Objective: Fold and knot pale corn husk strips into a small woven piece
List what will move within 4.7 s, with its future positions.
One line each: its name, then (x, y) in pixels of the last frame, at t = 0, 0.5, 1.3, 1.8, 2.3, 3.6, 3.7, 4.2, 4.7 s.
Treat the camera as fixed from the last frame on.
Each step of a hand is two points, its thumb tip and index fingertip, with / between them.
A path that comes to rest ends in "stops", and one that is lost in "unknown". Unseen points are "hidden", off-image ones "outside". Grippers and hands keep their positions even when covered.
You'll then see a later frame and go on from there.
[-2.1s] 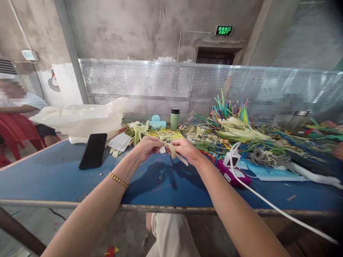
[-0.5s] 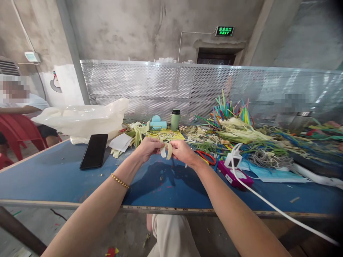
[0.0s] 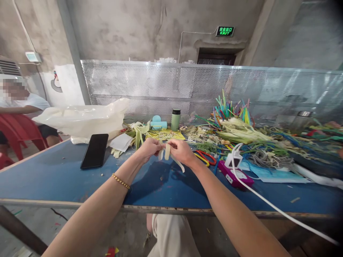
right hand: (165, 145)/(169, 150) (175, 143)/(175, 144) (164, 144)/(163, 144) (164, 142)/(168, 148) (164, 143)/(168, 148) (172, 150)/(170, 149) (174, 150)/(170, 149) (171, 147)/(171, 148) (170, 143)/(171, 144)

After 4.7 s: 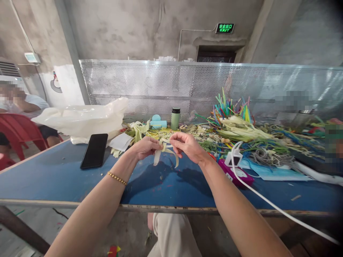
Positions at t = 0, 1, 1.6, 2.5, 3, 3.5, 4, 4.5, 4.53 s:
pale woven corn husk strips: (164, 147) (166, 146) (167, 148) (163, 152) (165, 152) (167, 153) (172, 156) (169, 149) (169, 149)
left hand: (166, 148)/(160, 149) (167, 147)/(164, 148) (168, 150)/(163, 150) (165, 155)/(162, 154) (166, 157)/(161, 154) (169, 159)/(164, 154) (171, 162)/(169, 160) (171, 153)/(167, 153) (171, 153)/(167, 154)
right hand: (169, 142)/(171, 143) (169, 141)/(171, 142) (168, 142)/(171, 144) (163, 147)/(164, 148) (163, 146)/(163, 146) (161, 144)/(161, 145) (164, 137)/(162, 140) (170, 146)/(173, 151) (171, 146)/(174, 150)

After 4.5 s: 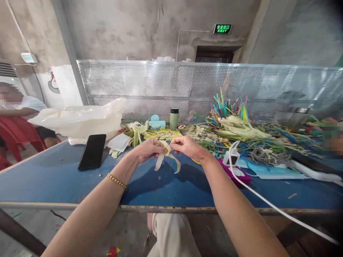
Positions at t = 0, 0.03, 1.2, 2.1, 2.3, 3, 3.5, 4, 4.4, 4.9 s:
pale woven corn husk strips: (167, 149) (168, 149) (166, 145) (161, 139) (160, 139) (168, 143) (167, 142) stops
left hand: (169, 153)/(165, 153) (169, 153)/(165, 154) (167, 146)/(162, 149) (161, 134)/(159, 139) (162, 135)/(159, 139) (170, 141)/(167, 147) (169, 141)/(166, 146) (163, 134)/(161, 144) (164, 138)/(162, 143) (165, 139)/(162, 143)
right hand: (169, 146)/(172, 150) (169, 146)/(172, 150) (169, 141)/(171, 146) (166, 146)/(170, 152) (170, 135)/(172, 144) (167, 138)/(169, 139) (167, 135)/(169, 141) (168, 142)/(168, 144) stops

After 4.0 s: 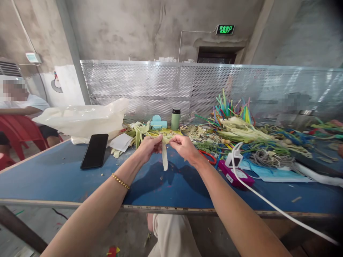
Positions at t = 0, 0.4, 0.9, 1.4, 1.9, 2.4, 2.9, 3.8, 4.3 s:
pale woven corn husk strips: (165, 141) (165, 141) (167, 143) (169, 147) (170, 150) (166, 149) (166, 148) (167, 145) (166, 143)
left hand: (165, 135)/(163, 144) (166, 139)/(163, 143) (167, 139)/(164, 143) (172, 146)/(169, 152) (173, 148)/(171, 151) (172, 143)/(168, 146) (171, 143)/(166, 148) (170, 144)/(167, 150) (169, 140)/(165, 146)

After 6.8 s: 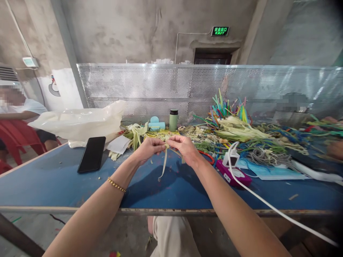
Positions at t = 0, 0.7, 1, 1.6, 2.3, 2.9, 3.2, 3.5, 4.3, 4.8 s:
left hand: (169, 148)/(167, 150) (165, 144)/(162, 147) (165, 145)/(162, 146) (158, 143)/(158, 142) (164, 145)/(163, 148) (160, 146)/(160, 150) (162, 145)/(163, 147) (162, 145)/(162, 148) (163, 143)/(162, 146) (162, 145)/(162, 149)
right hand: (165, 141)/(168, 144) (168, 139)/(170, 145) (165, 146)/(165, 150) (167, 147)/(167, 152) (166, 145)/(163, 144) (168, 147)/(164, 146) (167, 144)/(162, 143) (167, 138)/(163, 140) (164, 142)/(164, 145) (166, 144)/(167, 148)

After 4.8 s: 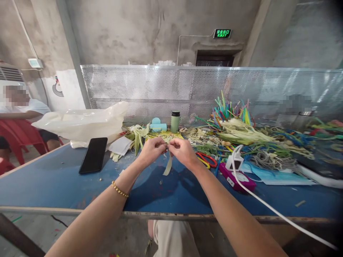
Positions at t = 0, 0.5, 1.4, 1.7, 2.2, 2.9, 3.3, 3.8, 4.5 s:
left hand: (164, 147)/(164, 151) (163, 147)/(164, 150) (168, 150)/(166, 151) (167, 152)/(166, 152) (171, 149)/(167, 148) (167, 146)/(165, 147) (168, 145)/(165, 148) (170, 146)/(166, 149) (172, 150)/(169, 154)

